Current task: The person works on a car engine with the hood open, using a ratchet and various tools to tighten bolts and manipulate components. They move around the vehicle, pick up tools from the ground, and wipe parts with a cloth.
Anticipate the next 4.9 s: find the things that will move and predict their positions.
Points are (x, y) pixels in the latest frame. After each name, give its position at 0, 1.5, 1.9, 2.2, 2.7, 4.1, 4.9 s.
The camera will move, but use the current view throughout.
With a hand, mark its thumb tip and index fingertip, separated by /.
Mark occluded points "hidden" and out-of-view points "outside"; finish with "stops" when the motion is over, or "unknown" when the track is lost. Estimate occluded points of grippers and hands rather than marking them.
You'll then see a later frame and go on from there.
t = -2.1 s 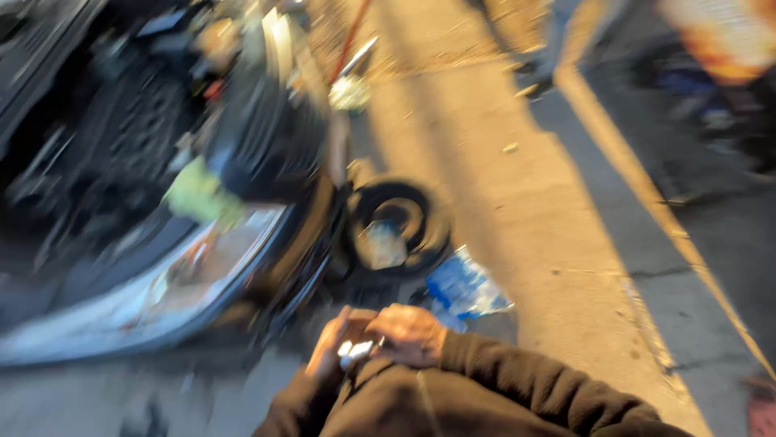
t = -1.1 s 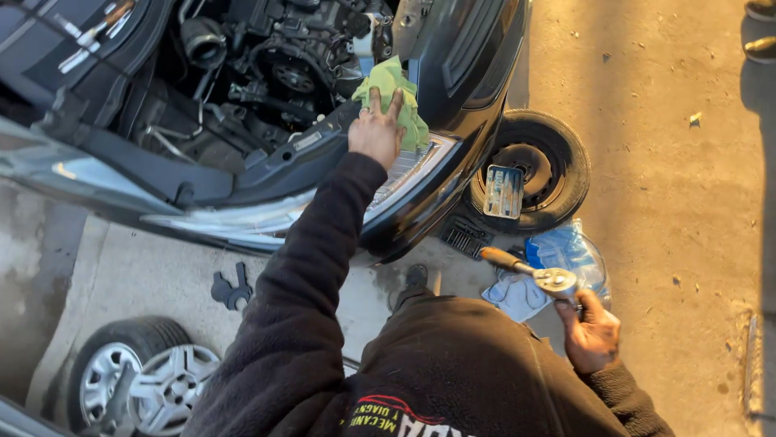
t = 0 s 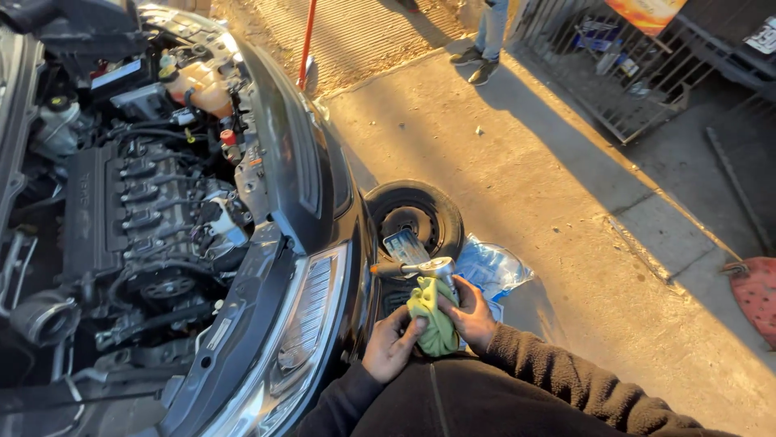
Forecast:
green cloth: (433, 316) (448, 293) (446, 314) (412, 331) (589, 284) (618, 377) (516, 381)
ratchet wrench with orange handle: (428, 267) (470, 287) (479, 290) (487, 258) (564, 296) (595, 394) (514, 398)
left hand: (422, 320)/(425, 314) (436, 312)/(433, 278) (433, 322)/(429, 300) (399, 319)/(398, 300) (591, 283)/(571, 281) (615, 383)/(605, 365) (508, 386)/(512, 372)
right hand: (435, 298)/(434, 280) (464, 286)/(460, 276) (478, 288)/(470, 289) (520, 271)/(505, 287) (581, 298)/(564, 307) (609, 387)/(575, 380) (525, 403)/(493, 389)

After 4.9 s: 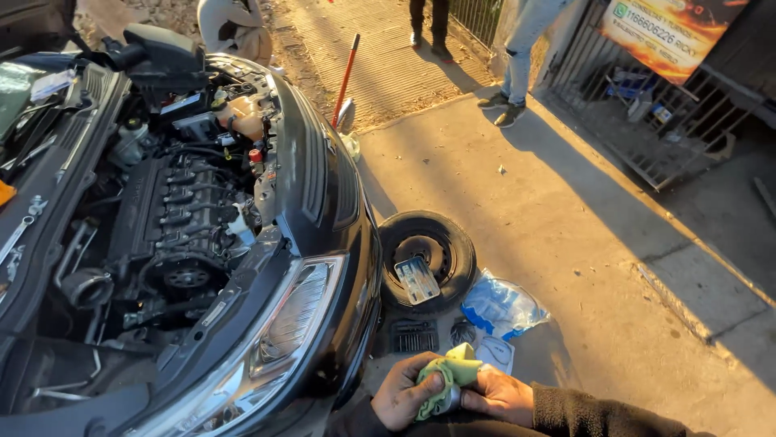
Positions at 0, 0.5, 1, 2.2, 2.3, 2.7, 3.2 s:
green cloth: (446, 376) (403, 374) (269, 294) (244, 298) (244, 298) (244, 298) hidden
ratchet wrench with orange handle: (449, 397) (414, 394) (432, 343) (509, 349) (515, 354) (553, 365) outside
left hand: (442, 383)/(455, 375) (403, 375)/(422, 368) (251, 265)/(259, 267) (353, 316)/(339, 296) (452, 344)/(445, 313) (548, 362)/(550, 372) outside/(522, 420)
right hand: (455, 401)/(434, 389) (424, 400)/(412, 389) (459, 358)/(450, 360) (542, 367)/(525, 364) (548, 366)/(532, 362) (564, 367)/(561, 361) outside/(478, 418)

